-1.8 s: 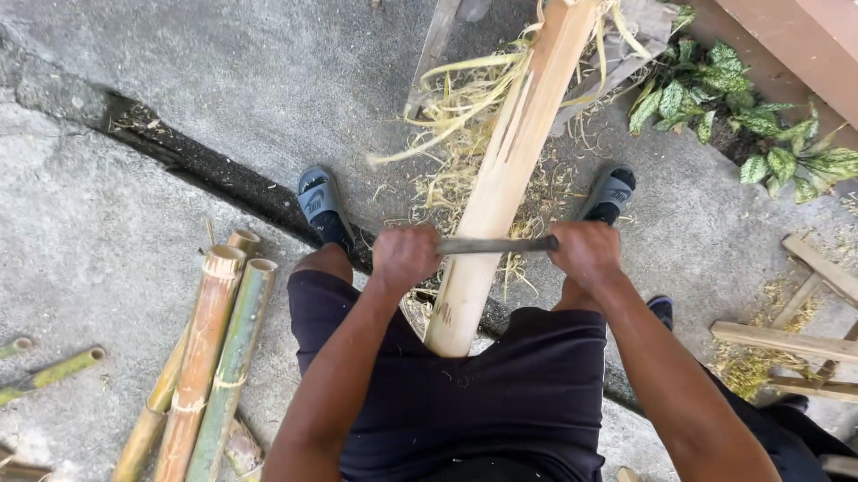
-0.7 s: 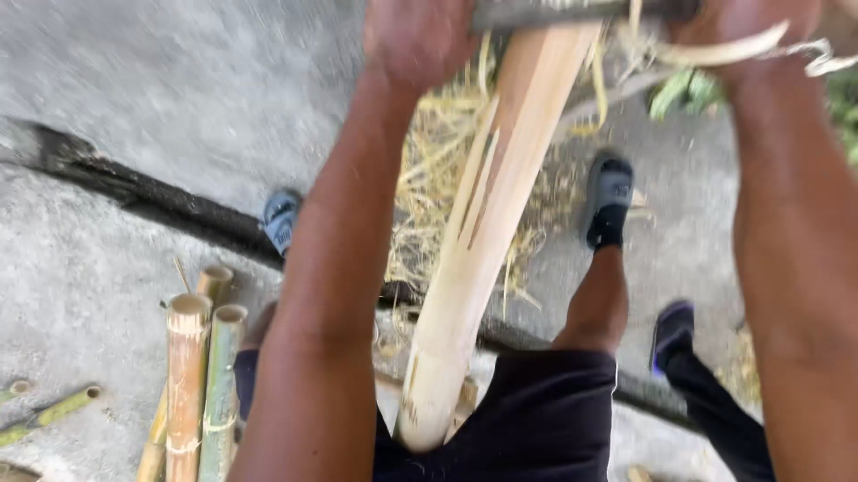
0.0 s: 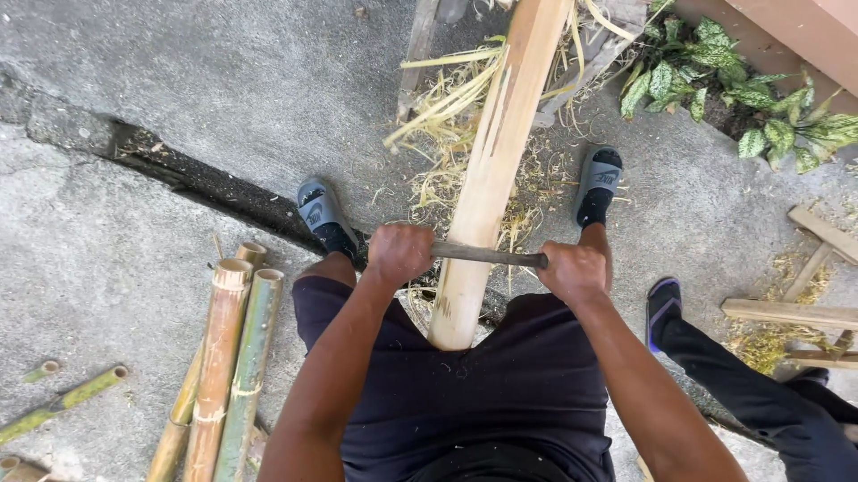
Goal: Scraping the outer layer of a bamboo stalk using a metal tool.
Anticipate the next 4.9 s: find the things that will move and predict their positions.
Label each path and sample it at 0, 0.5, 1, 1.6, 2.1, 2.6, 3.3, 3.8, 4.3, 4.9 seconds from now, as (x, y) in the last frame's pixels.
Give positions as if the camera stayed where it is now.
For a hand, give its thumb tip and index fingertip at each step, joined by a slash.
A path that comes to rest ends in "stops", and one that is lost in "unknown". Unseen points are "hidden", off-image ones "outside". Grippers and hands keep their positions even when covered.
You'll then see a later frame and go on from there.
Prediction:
long metal scraping blade: (485, 254) (531, 120) (518, 170) (503, 226) (543, 86) (564, 48) (506, 200) (552, 63) (562, 44) (528, 144)
left hand: (428, 253)/(421, 252) (467, 104)/(455, 109) unknown
right hand: (538, 263)/(544, 261) (578, 135)/(586, 136) (612, 37)/(628, 28) (547, 241)/(552, 238) (588, 104)/(601, 114) (609, 69)/(617, 63) (548, 213)/(550, 215) (582, 91)/(592, 96) (594, 72)/(604, 77) (564, 158)/(564, 163)

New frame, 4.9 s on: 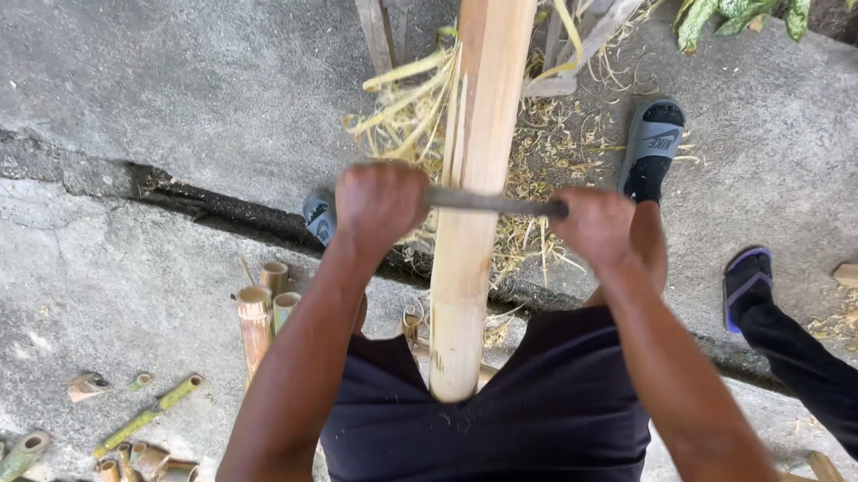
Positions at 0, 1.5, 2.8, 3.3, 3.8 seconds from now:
long metal scraping blade: (493, 204) (494, 184) (488, 241) (669, 80) (513, 94)
left hand: (414, 182)/(394, 207) (449, 187)/(414, 183) (463, 251)/(425, 247) unknown
right hand: (553, 200)/(556, 206) (515, 193)/(534, 212) (496, 250)/(526, 259) (557, 33)/(559, 42) (523, 113)/(559, 126)

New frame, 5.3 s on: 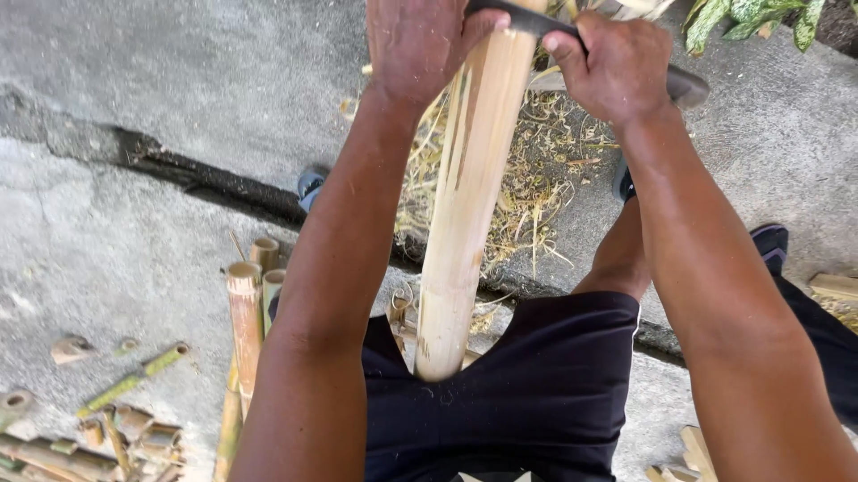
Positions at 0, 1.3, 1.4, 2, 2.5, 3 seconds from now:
long metal scraping blade: (542, 24) (738, 33) (545, 4) (477, 332) (512, 119) (521, 146)
right hand: (551, 48)/(583, 69) outside (546, 22)/(593, 49) (484, 331)/(510, 338) (517, 125)/(542, 145) (523, 156)/(542, 166)

